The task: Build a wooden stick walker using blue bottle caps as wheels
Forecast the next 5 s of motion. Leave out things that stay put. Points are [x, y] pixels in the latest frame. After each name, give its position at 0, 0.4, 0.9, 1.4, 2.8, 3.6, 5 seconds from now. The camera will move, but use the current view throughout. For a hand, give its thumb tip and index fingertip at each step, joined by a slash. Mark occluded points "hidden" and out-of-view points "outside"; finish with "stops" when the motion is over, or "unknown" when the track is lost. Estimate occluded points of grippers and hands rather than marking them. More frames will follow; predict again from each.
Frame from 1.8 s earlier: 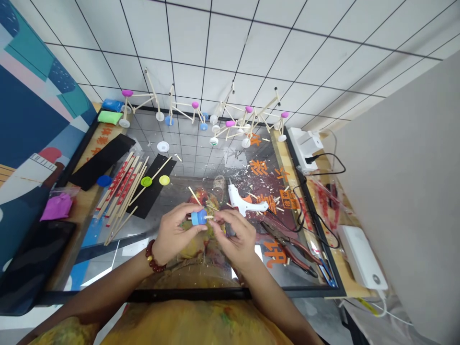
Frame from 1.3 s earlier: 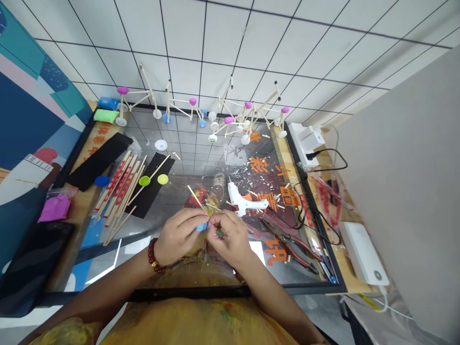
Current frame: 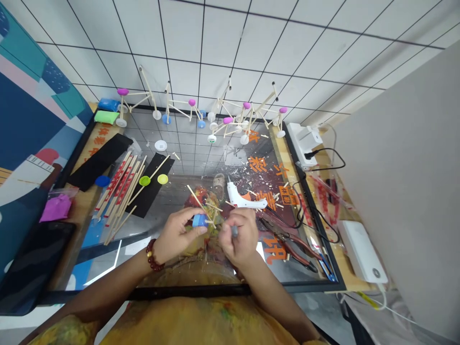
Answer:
blue bottle cap wheels on a short wooden axle: [200, 220] [199, 214] [202, 230] [200, 222] [196, 227] [201, 226] [199, 222]
left hand: [207, 226]/[207, 215] [196, 209]/[206, 211] [203, 217]/[209, 238] [206, 225]/[205, 218] [205, 229]/[203, 221] [203, 213]/[204, 229] [199, 223]/[205, 211]
right hand: [226, 225]/[224, 228] [214, 220]/[208, 218] [215, 225]/[207, 226] [214, 223]/[209, 212] [222, 220]/[217, 221] [212, 221]/[207, 218] [209, 224]/[203, 218]

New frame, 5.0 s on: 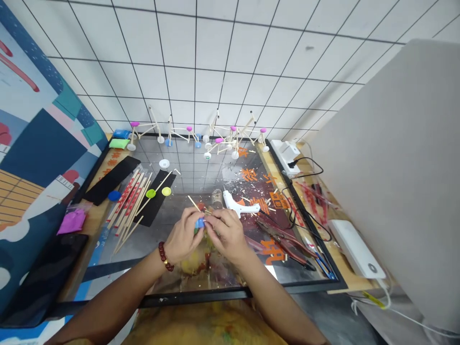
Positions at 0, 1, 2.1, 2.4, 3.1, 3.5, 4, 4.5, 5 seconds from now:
left hand: [200, 226]/[205, 214] [199, 221]/[201, 208] [201, 221]/[200, 209] [203, 223]/[201, 211] [202, 224]/[206, 214] [204, 229]/[201, 210] [204, 226]/[201, 205] [206, 229]/[203, 210] [205, 227]/[200, 206]
right hand: [209, 225]/[203, 219] [210, 229]/[208, 230] [212, 219]/[205, 218] [210, 221]/[205, 219] [213, 221]/[207, 221] [207, 226]/[201, 215] [209, 222]/[204, 215] [210, 223]/[205, 222] [209, 223]/[207, 213]

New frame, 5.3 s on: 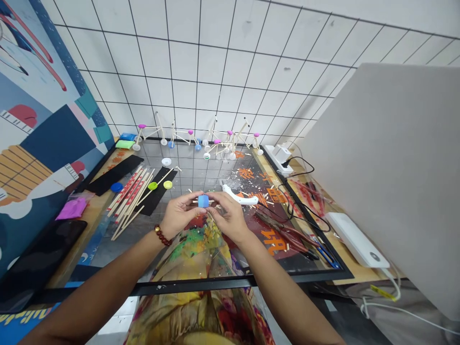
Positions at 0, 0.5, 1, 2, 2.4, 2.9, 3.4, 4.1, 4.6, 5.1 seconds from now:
left hand: [207, 211]/[204, 194] [207, 210]/[203, 194] [205, 209]/[201, 193] [207, 211]/[204, 194] [210, 213]/[205, 197] [207, 211]/[204, 198] [206, 209]/[203, 196] [202, 196]/[202, 202] [205, 198]/[201, 207] [207, 202]/[202, 204]
right hand: [209, 207]/[204, 196] [208, 207]/[205, 197] [208, 207]/[207, 194] [211, 204]/[206, 205] [214, 204]/[208, 202] [212, 202]/[209, 200] [213, 202]/[206, 203] [220, 198]/[220, 210] [212, 204]/[207, 208] [216, 202]/[211, 206]

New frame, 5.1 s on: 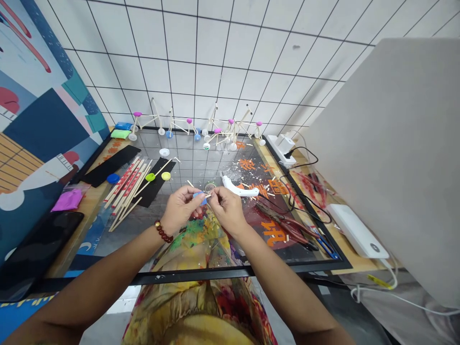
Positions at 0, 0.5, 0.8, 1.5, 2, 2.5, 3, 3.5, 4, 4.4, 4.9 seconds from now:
blue bottle cap wheels on a short wooden axle: [201, 198] [198, 198] [196, 197] [200, 195] [209, 187] [207, 191] [211, 183] [196, 185] [201, 190] [202, 193] [197, 190]
left hand: [206, 194]/[200, 195] [201, 187]/[199, 197] [200, 186]/[197, 199] [209, 201]/[202, 191] [189, 181]/[188, 186] [201, 192]/[205, 189] [195, 189]/[190, 181] [200, 195]/[195, 179] [203, 200]/[200, 183] [205, 201]/[202, 185] [204, 199]/[200, 182]
right hand: [215, 194]/[210, 197] [208, 197]/[204, 196] [213, 194]/[208, 196] [222, 186]/[220, 198] [216, 184]/[215, 191] [214, 186]/[214, 192] [218, 183]/[216, 185] [206, 194]/[210, 187] [205, 197]/[204, 189] [204, 200]/[204, 186] [205, 200]/[203, 183]

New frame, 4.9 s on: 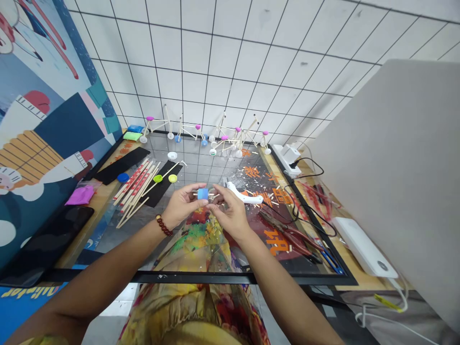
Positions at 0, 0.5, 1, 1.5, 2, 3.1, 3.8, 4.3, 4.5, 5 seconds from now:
blue bottle cap wheels on a short wooden axle: [203, 194] [204, 191] [208, 197] [211, 195] [207, 198] [209, 197] [194, 181] stops
white hot glue gun: [239, 195] [239, 195] [239, 195] [239, 195] [239, 195] [239, 195] [241, 206] [240, 209] [241, 200] [259, 174]
left hand: [209, 203]/[206, 186] [207, 198]/[204, 183] [208, 203]/[207, 191] [202, 192]/[199, 190] [205, 195]/[202, 194] [208, 200]/[207, 190] [190, 182]/[189, 180] stops
right hand: [210, 203]/[210, 187] [209, 202]/[209, 203] [210, 205]/[210, 195] [214, 205]/[214, 192] [212, 206]/[209, 195] [212, 206]/[212, 193] [254, 198]/[254, 197] [254, 213]/[237, 205] [253, 209]/[241, 198] [252, 182]/[246, 183]

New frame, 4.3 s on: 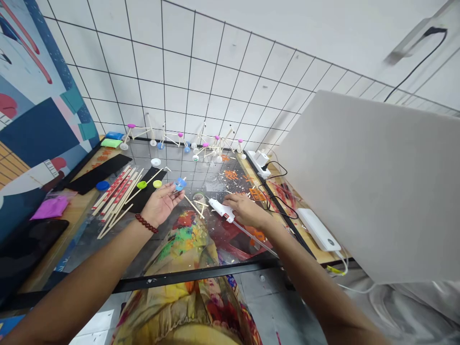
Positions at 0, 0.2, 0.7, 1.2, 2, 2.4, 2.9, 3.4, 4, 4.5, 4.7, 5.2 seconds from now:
blue bottle cap wheels on a short wooden axle: [180, 184] [180, 185] [181, 184] [182, 185] [185, 187] [186, 187] [186, 188] [186, 189] [187, 191] [188, 193] [188, 193] [187, 189]
white hot glue gun: [223, 209] [224, 201] [237, 175] [212, 201] [213, 202] stops
left hand: [176, 187]/[175, 185] [176, 187]/[175, 185] [179, 188]/[175, 184] [182, 191]/[177, 184] [185, 196]/[179, 186] [186, 196]/[180, 186] [187, 197]/[178, 188] [188, 199]/[178, 188] [190, 199]/[178, 184] [192, 200]/[181, 185] [191, 199]/[181, 185] [188, 196]/[180, 186]
right hand: [235, 211]/[221, 206] [234, 207]/[223, 198] [231, 183]/[227, 184] [208, 209]/[208, 211] [209, 210]/[207, 213] [209, 208]/[206, 212] [210, 209]/[207, 214] [210, 210]/[207, 216] [210, 211]/[206, 216] [209, 210]/[206, 215] [209, 210]/[206, 215] [211, 208]/[210, 213]

